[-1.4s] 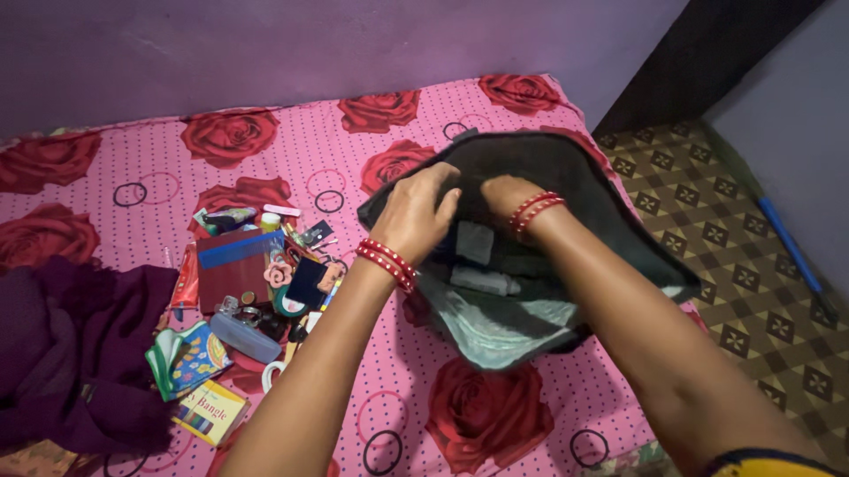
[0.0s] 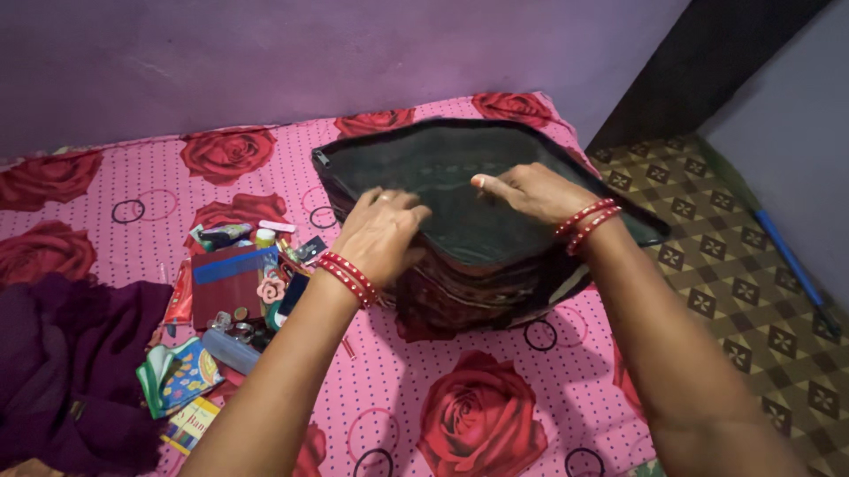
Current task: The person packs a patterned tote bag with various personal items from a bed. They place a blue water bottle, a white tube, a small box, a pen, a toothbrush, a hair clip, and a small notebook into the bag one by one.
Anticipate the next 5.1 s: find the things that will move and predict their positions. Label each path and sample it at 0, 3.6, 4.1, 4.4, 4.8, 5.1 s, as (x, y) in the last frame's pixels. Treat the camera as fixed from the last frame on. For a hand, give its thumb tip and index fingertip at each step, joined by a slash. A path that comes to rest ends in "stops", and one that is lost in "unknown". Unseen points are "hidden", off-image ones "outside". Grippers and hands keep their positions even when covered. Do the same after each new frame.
patterned tote bag: (478, 225) (512, 228) stops

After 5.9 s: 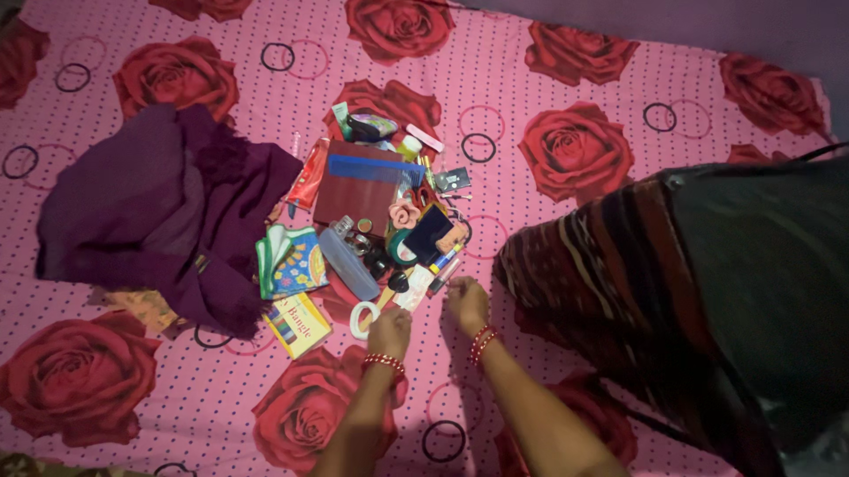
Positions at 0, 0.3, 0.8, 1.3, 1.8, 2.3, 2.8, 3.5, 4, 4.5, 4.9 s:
red and black cosmetic tube: (444, 274) (444, 274) (444, 276) (438, 286) (411, 214) (508, 127) outside (745, 257) hidden hidden hidden
left hand: (405, 317)/(408, 319) (435, 300)/(425, 297) (433, 302)/(432, 305) (415, 301)/(421, 304) (365, 207)/(364, 202) (391, 90)/(389, 74) (744, 164)/(743, 155) (693, 149)/(681, 188) (617, 159)/(618, 170) (610, 174)/(599, 178) (625, 167)/(607, 169)
right hand: (451, 289)/(453, 286) (459, 265)/(468, 249) (458, 267)/(458, 254) (448, 273)/(452, 261) (425, 202)/(446, 177) (534, 85)/(593, 36) outside (769, 202)/(756, 201) (702, 212)/(687, 206) (690, 226)/(676, 213) (717, 202)/(697, 200)

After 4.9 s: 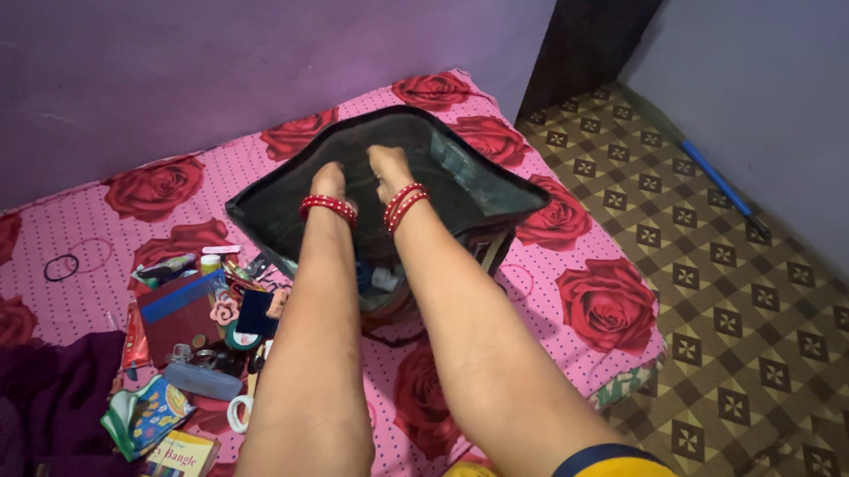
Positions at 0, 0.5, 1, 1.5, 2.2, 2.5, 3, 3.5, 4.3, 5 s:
small purple floral pouch: (167, 270) (167, 270) (167, 270) (167, 270) (167, 270) (167, 270) (167, 270) (167, 270) (142, 232) (61, 221)
left hand: (340, 163)/(343, 172) (330, 117)/(344, 121) (155, 124)/(175, 137) (162, 272)/(130, 247) (210, 312)/(190, 293) (202, 297)/(181, 277) (176, 263)/(154, 243) (168, 268)/(143, 254) (159, 277)/(127, 262) (70, 233)/(58, 228)
right hand: (369, 149)/(373, 155) (328, 89)/(323, 105) (163, 96)/(183, 115) (173, 261)/(167, 237) (219, 303)/(211, 281) (214, 287)/(205, 266) (180, 256)/(173, 244) (178, 263)/(186, 258) (152, 255)/(148, 246) (41, 202)/(53, 193)

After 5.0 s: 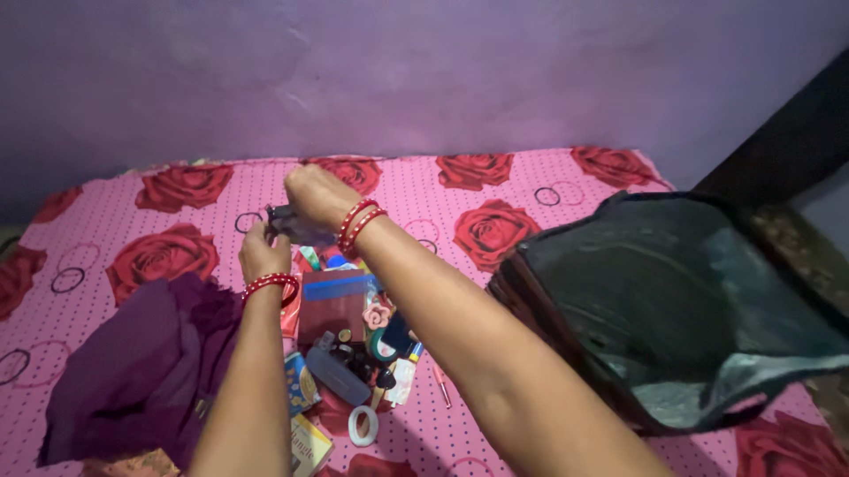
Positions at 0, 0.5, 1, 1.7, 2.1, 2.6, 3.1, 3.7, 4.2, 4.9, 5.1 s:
small purple floral pouch: (297, 227) (327, 211) (378, 243) (466, 230) (547, 247) (616, 275) (596, 310) hidden hidden hidden hidden
left hand: (284, 230)/(275, 222) (300, 203)/(291, 197) (354, 203)/(351, 190) (440, 220)/(440, 203) (535, 221)/(542, 205) (609, 261)/(607, 243) (583, 289)/(580, 271) (584, 251)/(584, 239) (563, 218)/(562, 209) (381, 239)/(384, 233) (338, 259)/(346, 253)
right hand: (292, 206)/(302, 201) (338, 189)/(340, 169) (372, 203)/(379, 195) (494, 165)/(489, 166) (579, 204)/(576, 184) (651, 238)/(644, 221) (613, 286)/(615, 268) (608, 255)/(605, 234) (569, 201)/(567, 187) (387, 220)/(388, 207) (351, 236)/(351, 224)

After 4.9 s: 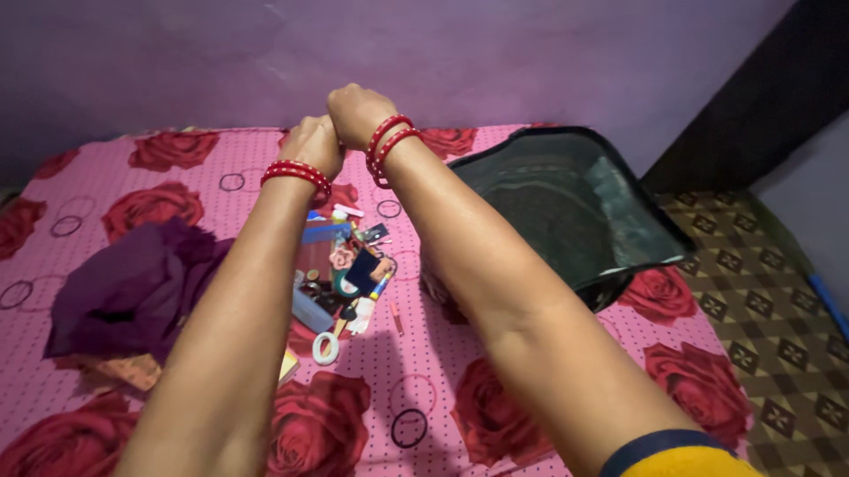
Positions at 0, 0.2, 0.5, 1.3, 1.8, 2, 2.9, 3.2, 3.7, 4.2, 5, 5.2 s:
blue comb: (326, 232) (326, 232) (326, 232) (326, 232) (326, 232) (326, 232) (326, 232) (312, 178) (318, 170) (299, 127) (380, 108) (460, 129)
left hand: (338, 137)/(341, 136) (306, 158)/(313, 156) (285, 188)/(289, 186) (292, 224)/(296, 224) (317, 227)/(319, 230) (327, 229)/(330, 231) (347, 251)/(342, 236) (345, 247)/(342, 231) (331, 233)/(332, 219) (304, 207)/(304, 200) (329, 142)/(324, 133) (370, 143)/(357, 132)
right hand: (345, 128)/(346, 120) (318, 146)/(319, 138) (297, 171)/(296, 168) (300, 212)/(302, 210) (324, 219)/(325, 218) (334, 223)/(336, 224) (344, 233)/(349, 228) (345, 233)/(349, 225) (348, 225)/(349, 226) (340, 188)/(341, 184) (398, 137)/(392, 122) (443, 136)/(440, 126)

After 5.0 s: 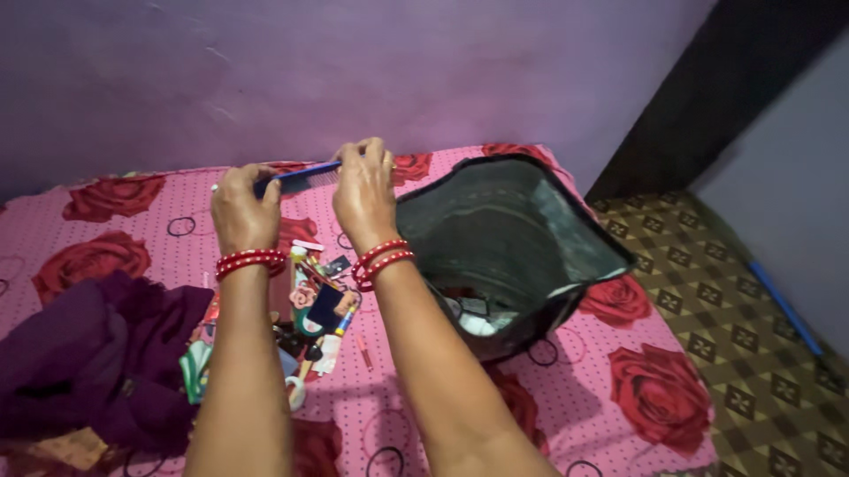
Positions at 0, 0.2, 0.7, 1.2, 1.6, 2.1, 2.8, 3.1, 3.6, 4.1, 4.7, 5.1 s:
blue comb: (302, 175) (356, 173) (487, 190) (526, 209) (530, 219) (523, 232) hidden hidden hidden hidden hidden hidden
left hand: (276, 182)/(270, 174) (320, 182)/(305, 171) (426, 194)/(417, 177) (469, 212)/(462, 198) (472, 218)/(464, 208) (466, 226)/(458, 221) (470, 227)/(458, 217) (474, 237)/(461, 224) (475, 269)/(469, 228) (452, 279)/(444, 234) (383, 285)/(368, 238) (327, 288)/(314, 246)
right hand: (350, 173)/(342, 158) (396, 170)/(392, 160) (507, 186)/(506, 174) (536, 208)/(538, 197) (537, 217)/(539, 208) (531, 229)/(527, 222) (509, 232)/(525, 212) (500, 232)/(515, 214) (487, 247)/(494, 214) (455, 256)/(456, 227) (379, 263)/(380, 237) (328, 270)/(333, 247)

